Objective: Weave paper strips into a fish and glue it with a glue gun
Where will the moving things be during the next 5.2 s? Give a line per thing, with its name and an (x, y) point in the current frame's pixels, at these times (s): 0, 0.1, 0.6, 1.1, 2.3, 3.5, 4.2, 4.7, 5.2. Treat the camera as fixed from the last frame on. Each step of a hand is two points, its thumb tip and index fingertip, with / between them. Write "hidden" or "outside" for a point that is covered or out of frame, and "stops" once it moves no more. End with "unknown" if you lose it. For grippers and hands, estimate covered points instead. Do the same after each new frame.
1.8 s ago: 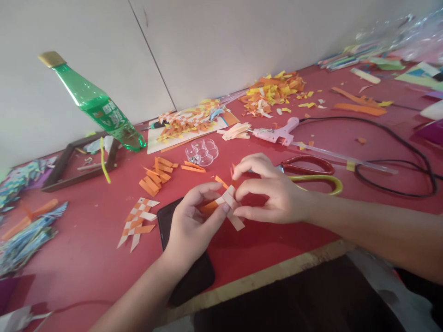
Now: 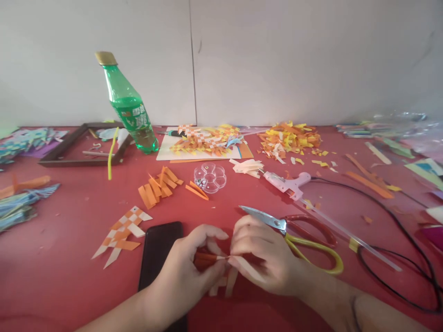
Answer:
orange and cream woven paper strips: (226, 264) (226, 264) (229, 260) (227, 249) (233, 253) (229, 256) (227, 259) (227, 267) (229, 270)
left hand: (228, 258)/(226, 246) (229, 261)/(227, 246) (222, 253)/(222, 241) (219, 237)/(217, 247) (224, 248)/(222, 237) (224, 248)/(219, 247) (224, 252)/(221, 247) (229, 261)/(226, 269) (224, 272)/(224, 279)
right hand: (234, 260)/(234, 262) (233, 257)/(234, 260) (231, 256)/(231, 259) (246, 235)/(250, 234) (242, 246)/(246, 252) (240, 247)/(241, 253) (239, 247)/(242, 258) (241, 255)/(245, 264) (237, 270)/(243, 266)

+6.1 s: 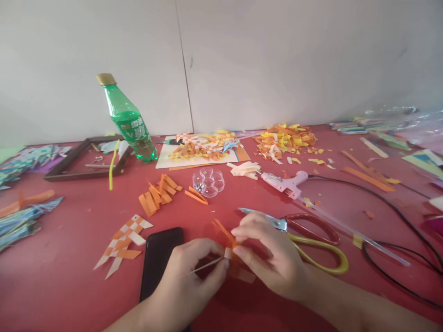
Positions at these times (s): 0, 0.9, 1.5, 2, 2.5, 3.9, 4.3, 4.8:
orange and cream woven paper strips: (230, 254) (220, 236) (212, 221) (207, 218) (222, 237) (226, 241) (221, 232) (218, 229)
pink hot glue gun: (284, 185) (285, 184) (288, 169) (274, 226) (282, 210) stops
left hand: (221, 259)/(225, 266) (213, 231)/(210, 233) (201, 220)/(200, 219) (192, 219)/(190, 217) (214, 233)/(212, 234) (221, 240)/(217, 247) (212, 232)/(206, 233) (217, 236)/(208, 230)
right hand: (242, 246)/(234, 236) (290, 181)/(276, 180) (309, 171)/(290, 164) (297, 212)/(267, 216) (239, 246)/(233, 205) (244, 235)/(242, 215) (242, 239)/(241, 202) (240, 245)/(243, 203)

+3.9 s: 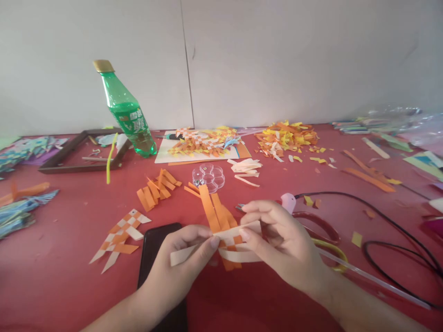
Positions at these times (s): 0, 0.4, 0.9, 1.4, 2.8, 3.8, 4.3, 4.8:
orange and cream woven paper strips: (226, 238) (221, 229) (218, 225) (217, 224) (225, 237) (210, 197) (215, 200) (219, 202)
pink hot glue gun: (285, 207) (285, 207) (285, 207) (285, 207) (285, 207) hidden hidden (267, 233)
left hand: (221, 236)/(217, 244) (212, 228)/(206, 230) (217, 232)/(207, 226) (219, 238)/(210, 232) (226, 241)/(222, 233) (204, 203)/(201, 203) (210, 206)/(209, 201) (216, 214)/(216, 207)
right hand: (244, 232)/(243, 212) (242, 236)/(243, 199) (240, 242)/(244, 200) (249, 228)/(249, 207) (251, 226)/(250, 206) unknown

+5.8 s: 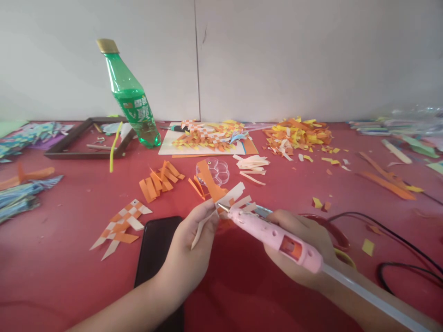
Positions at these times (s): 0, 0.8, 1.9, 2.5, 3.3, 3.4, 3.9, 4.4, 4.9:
orange and cream woven paper strips: (222, 201) (221, 200) (220, 199) (220, 199) (218, 199) (218, 199) (217, 199) (214, 196) (227, 208)
pink hot glue gun: hidden (275, 237) (269, 237) (270, 237) (268, 238) (268, 238) (268, 238) (276, 228) (293, 204)
left hand: (218, 213)/(224, 198) (221, 210)/(226, 197) (215, 207)/(212, 199) (214, 207)/(211, 200) (212, 206)/(209, 198) (212, 206)/(208, 198) (211, 205)/(208, 197) (208, 203)/(205, 196) (217, 211)/(216, 205)

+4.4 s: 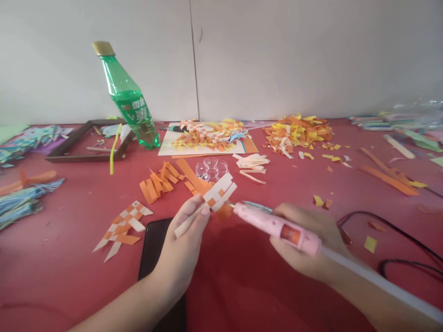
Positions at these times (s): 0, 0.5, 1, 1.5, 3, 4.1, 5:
orange and cream woven paper strips: (214, 196) (227, 209) (248, 235) (241, 232) (230, 209) (237, 218) (231, 212)
pink hot glue gun: (276, 227) (294, 202) (298, 203) stops
left hand: (208, 204)/(205, 196) (217, 211)/(216, 205) (241, 236)/(246, 226) (230, 225)/(234, 216) (227, 221)/(226, 216) (232, 228)/(231, 234) (228, 222)/(223, 233)
right hand: (280, 224)/(282, 231) (320, 194)/(291, 192) (241, 211)/(239, 210) (250, 247)/(235, 243) (259, 223)/(270, 212) (250, 231)/(262, 212) (256, 221)/(267, 209)

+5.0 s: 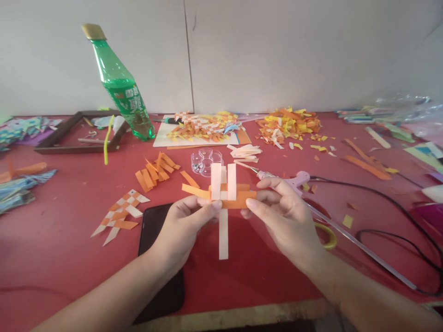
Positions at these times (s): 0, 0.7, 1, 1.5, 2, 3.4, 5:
orange and cream woven paper strips: (224, 193) (234, 202) (237, 215) (236, 206) (234, 206) (226, 193) (202, 182)
pink hot glue gun: (286, 184) (286, 184) (286, 184) (286, 184) (286, 184) (286, 184) (306, 147)
left hand: (222, 201)/(217, 212) (228, 208)/(228, 217) (231, 218)/(225, 227) (230, 210)/(227, 221) (228, 210)/(221, 218) (222, 202)/(217, 203) (200, 185)/(196, 189)
right hand: (246, 199)/(257, 190) (238, 220)/(237, 222) (243, 213)/(242, 213) (249, 202)/(251, 204) (253, 195)/(258, 198) (254, 221)/(242, 211) (296, 164)/(289, 167)

